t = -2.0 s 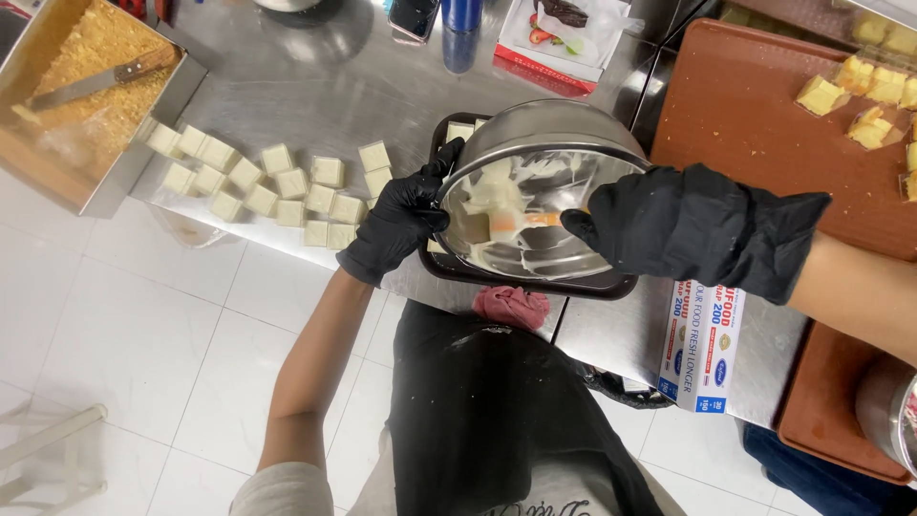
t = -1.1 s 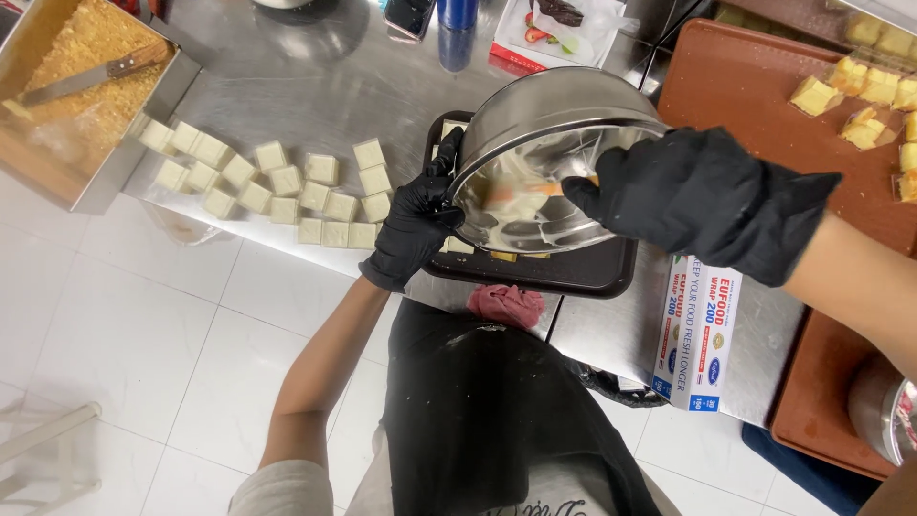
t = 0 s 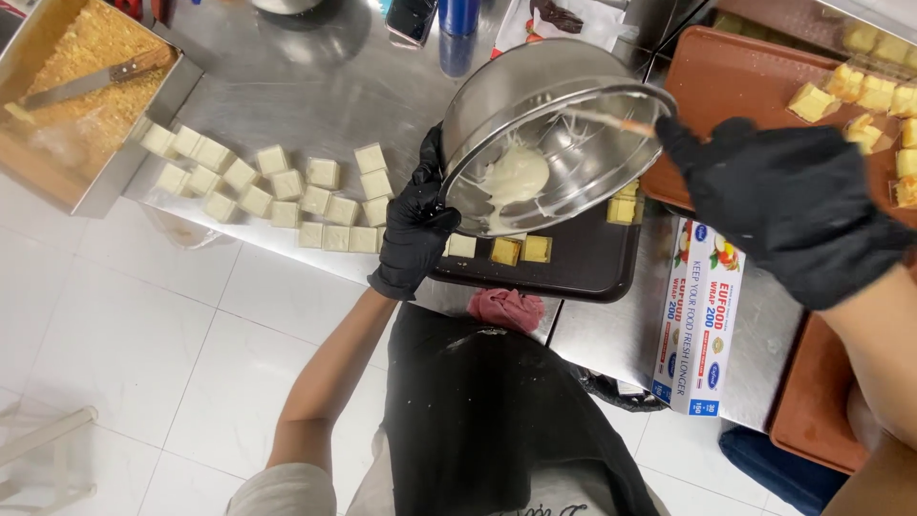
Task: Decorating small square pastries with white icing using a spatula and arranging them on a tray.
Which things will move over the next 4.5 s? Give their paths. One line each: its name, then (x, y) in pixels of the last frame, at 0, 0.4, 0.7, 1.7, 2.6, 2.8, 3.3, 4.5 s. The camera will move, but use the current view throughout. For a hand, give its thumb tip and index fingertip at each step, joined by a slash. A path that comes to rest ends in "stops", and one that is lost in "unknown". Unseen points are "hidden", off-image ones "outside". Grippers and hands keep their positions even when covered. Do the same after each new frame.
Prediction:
stainless steel mixing bowl: (555, 139) (561, 140) (552, 141) (555, 185) stops
orange-handled silicone spatula: (628, 125) (614, 172) (629, 178) (574, 254) (580, 273) (588, 262) (570, 278) (577, 261)
left hand: (448, 212)/(442, 144) (450, 214)/(451, 149) (441, 215)/(438, 152) (452, 231)/(451, 186) (458, 235)/(454, 192) (463, 239)/(454, 194) (451, 233)/(450, 191) (457, 232)/(455, 192)
right hand: (710, 177)/(664, 121) (706, 209)/(667, 163) (685, 234)/(674, 198) (610, 300)/(603, 277) (639, 334)/(629, 308) (622, 307)/(622, 279) (620, 319)/(612, 307) (625, 300)/(618, 275)

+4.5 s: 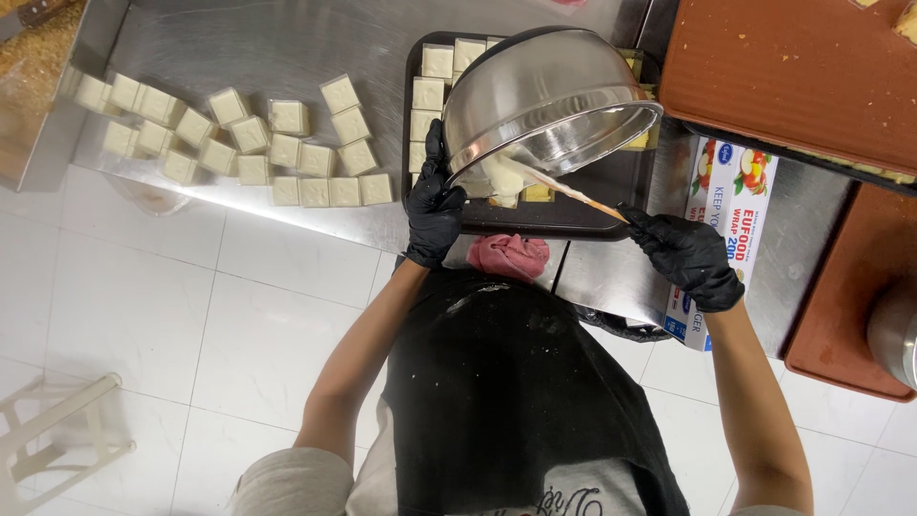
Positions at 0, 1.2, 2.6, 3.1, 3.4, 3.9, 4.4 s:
stainless steel mixing bowl: (549, 110) (543, 106) (494, 47) (497, 29) (480, 20) (534, 19) (582, 33)
orange-handled silicone spatula: (580, 196) (569, 219) (608, 194) (542, 165) (572, 209) (590, 210) (587, 185)
left hand: (443, 177)/(437, 129) (437, 177)/(432, 125) (429, 137)/(424, 124) (448, 129)/(419, 89) (434, 121)/(420, 100) (450, 145)/(413, 100) (493, 157)/(454, 103)
right hand: (634, 236)/(628, 209) (650, 253)/(623, 222) (633, 257)/(640, 234) (597, 248)/(586, 211) (642, 276)/(623, 242) (660, 269)/(655, 247) (619, 269)/(627, 232)

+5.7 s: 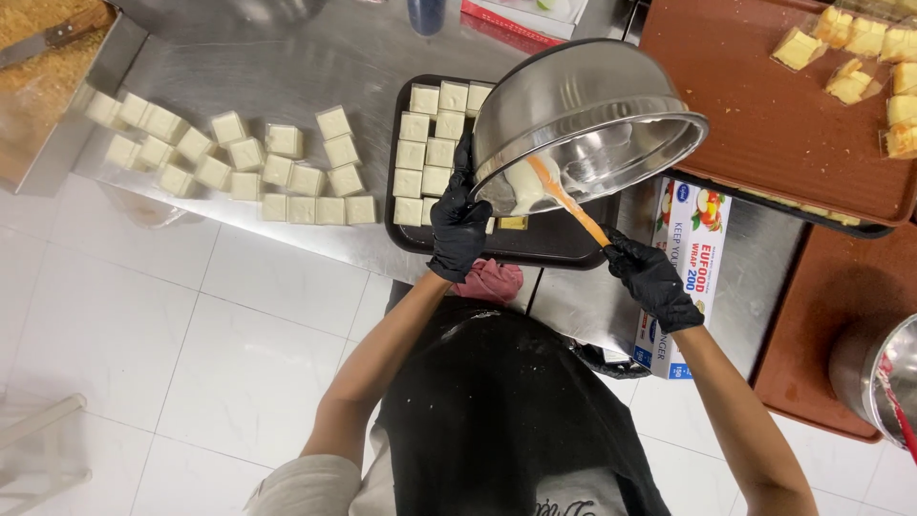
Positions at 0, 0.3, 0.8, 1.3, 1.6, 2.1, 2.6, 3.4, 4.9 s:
stainless steel mixing bowl: (585, 126) (568, 136) (569, 142) (575, 148) (576, 153) (580, 148) (578, 150) (579, 150) (549, 128)
orange-handled silicone spatula: (576, 211) (573, 223) (580, 227) (594, 198) (584, 223) (595, 235) (584, 226) (636, 191) (608, 215)
left hand: (483, 201)/(482, 167) (477, 205)/(470, 160) (465, 196)/(468, 151) (487, 203)/(499, 179) (475, 202)/(478, 157) (476, 201)/(482, 153) (474, 202)/(481, 154) (477, 199)/(478, 154) (450, 178)/(459, 158)
right hand: (606, 253)/(605, 231) (614, 263)/(607, 248) (632, 268)/(625, 246) (664, 241)/(624, 200) (659, 262)/(614, 221) (681, 281)/(636, 238) (672, 244)/(619, 218) (670, 225)/(661, 198) (650, 273)/(648, 242)

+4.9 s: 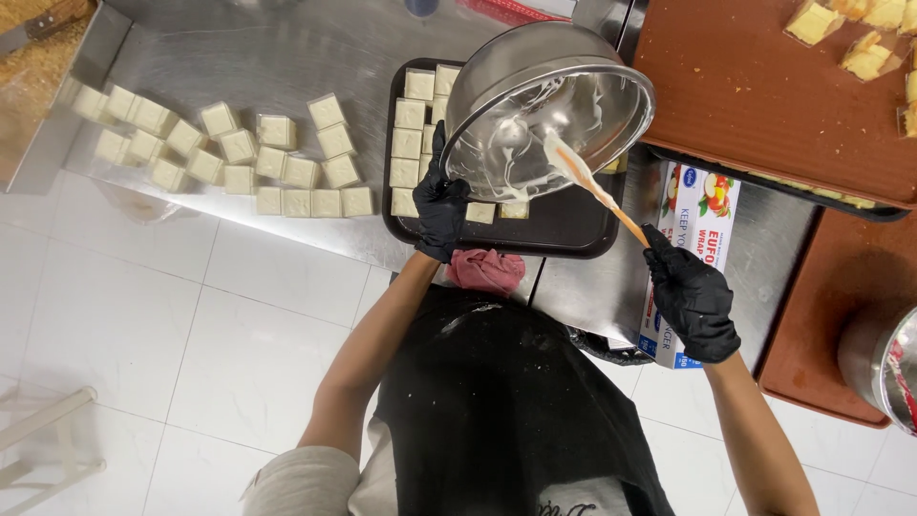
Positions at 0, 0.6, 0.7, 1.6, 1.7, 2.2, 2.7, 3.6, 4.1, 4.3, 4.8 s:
stainless steel mixing bowl: (546, 112) (552, 110) (552, 109) (521, 89) (522, 88) (505, 71) (527, 79) (546, 69) (517, 61) (522, 55) (560, 61)
orange-handled silicone spatula: (608, 202) (546, 229) (549, 229) (550, 237) (551, 238) (554, 237) (532, 208) (585, 251) (615, 214) (556, 214) (585, 194)
left hand: (444, 166)/(453, 145) (458, 169)/(449, 136) (460, 169)/(449, 133) (444, 161)/(437, 158) (444, 159)/(437, 149) (429, 142)/(426, 137) (452, 151)/(447, 131) (458, 156)/(452, 140) (460, 145)/(455, 129) (473, 140)/(464, 126) (457, 150)/(440, 106)
right hand: (650, 261)/(648, 229) (576, 281)/(575, 261) (583, 280)/(578, 270) (596, 288)/(589, 263) (594, 288)/(588, 263) (594, 288)/(591, 264) (574, 276)/(563, 238) (648, 303)/(643, 280) (620, 280)/(631, 255) (575, 289)/(583, 259) (622, 256)/(624, 226)

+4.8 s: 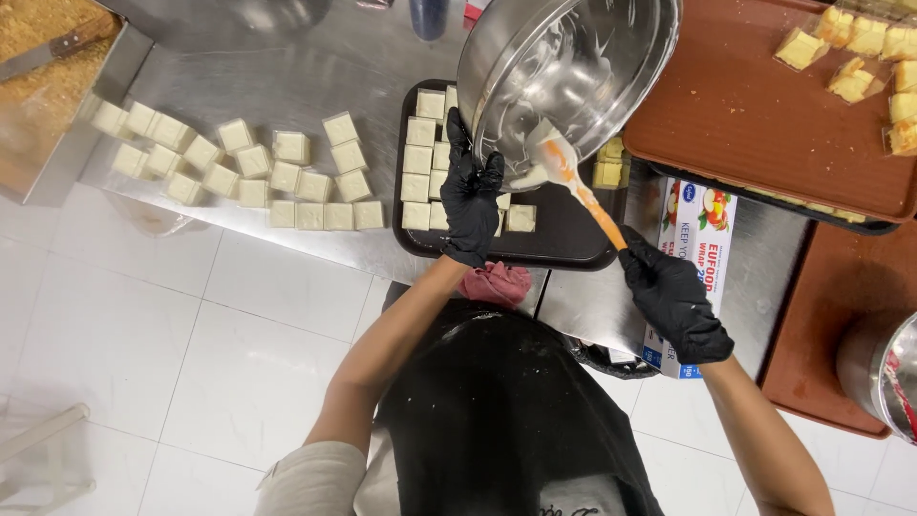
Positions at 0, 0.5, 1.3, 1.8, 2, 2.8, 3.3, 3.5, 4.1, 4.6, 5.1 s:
stainless steel mixing bowl: (567, 75) (550, 72) (469, 68) (536, 102) (511, 77) (472, 63) (545, 82) (533, 83) (432, 73) (437, 75) (494, 77)
orange-handled silicone spatula: (589, 202) (571, 240) (547, 245) (547, 207) (557, 231) (567, 247) (586, 216) (561, 225) (521, 246) (542, 243) (531, 232)
left hand: (468, 156)/(452, 115) (462, 143)/(443, 106) (414, 143)/(384, 119) (462, 166)/(455, 156) (444, 142)/(411, 99) (419, 136)/(412, 126) (441, 147)/(429, 102) (431, 151)/(424, 119) (388, 135)/(373, 117) (389, 142)/(373, 122) (400, 147)/(387, 105)
right hand: (625, 262)/(626, 234) (617, 289)/(608, 287) (582, 303)/(583, 278) (581, 281)/(573, 240) (599, 316)/(586, 272) (617, 295)/(605, 291) (627, 268)/(627, 246) (616, 267)/(605, 266) (565, 316)/(559, 282) (570, 302)/(572, 273) (589, 302)/(578, 266)

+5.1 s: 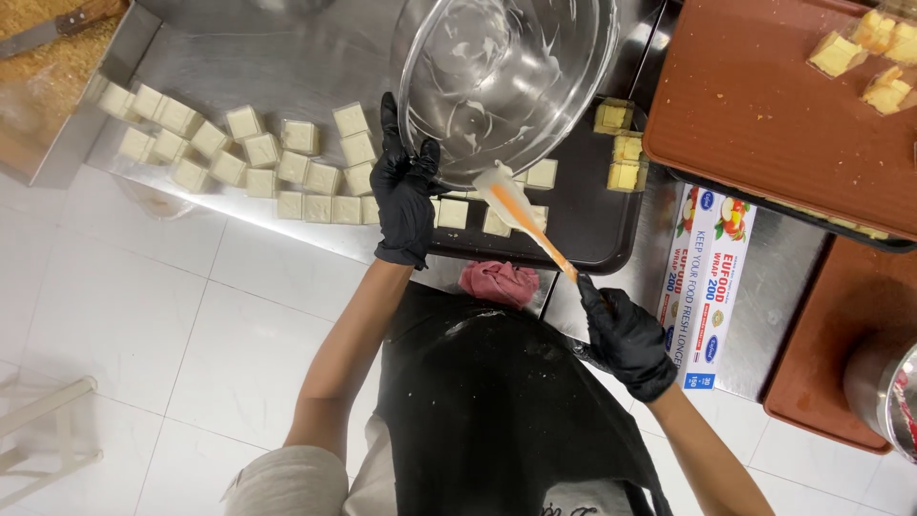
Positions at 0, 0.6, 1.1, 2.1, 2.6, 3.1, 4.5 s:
stainless steel mixing bowl: (504, 77) (560, 94) (568, 83) (497, 60) (545, 68) (565, 97) (549, 87)
orange-handled silicone spatula: (539, 236) (591, 224) (635, 151) (569, 210) (657, 170) (595, 229) (564, 218)
left hand: (406, 148)/(394, 105) (464, 169)/(443, 131) (448, 163)/(441, 116) (416, 124)/(401, 92) (425, 131)/(418, 87) (468, 155)/(452, 108) (469, 146)/(439, 104)
right hand: (596, 309)/(586, 273) (646, 284)/(641, 252) (653, 239)/(656, 217) (620, 278)/(604, 243) (718, 258)/(721, 212) (642, 282)/(642, 271) (606, 298)/(598, 261)

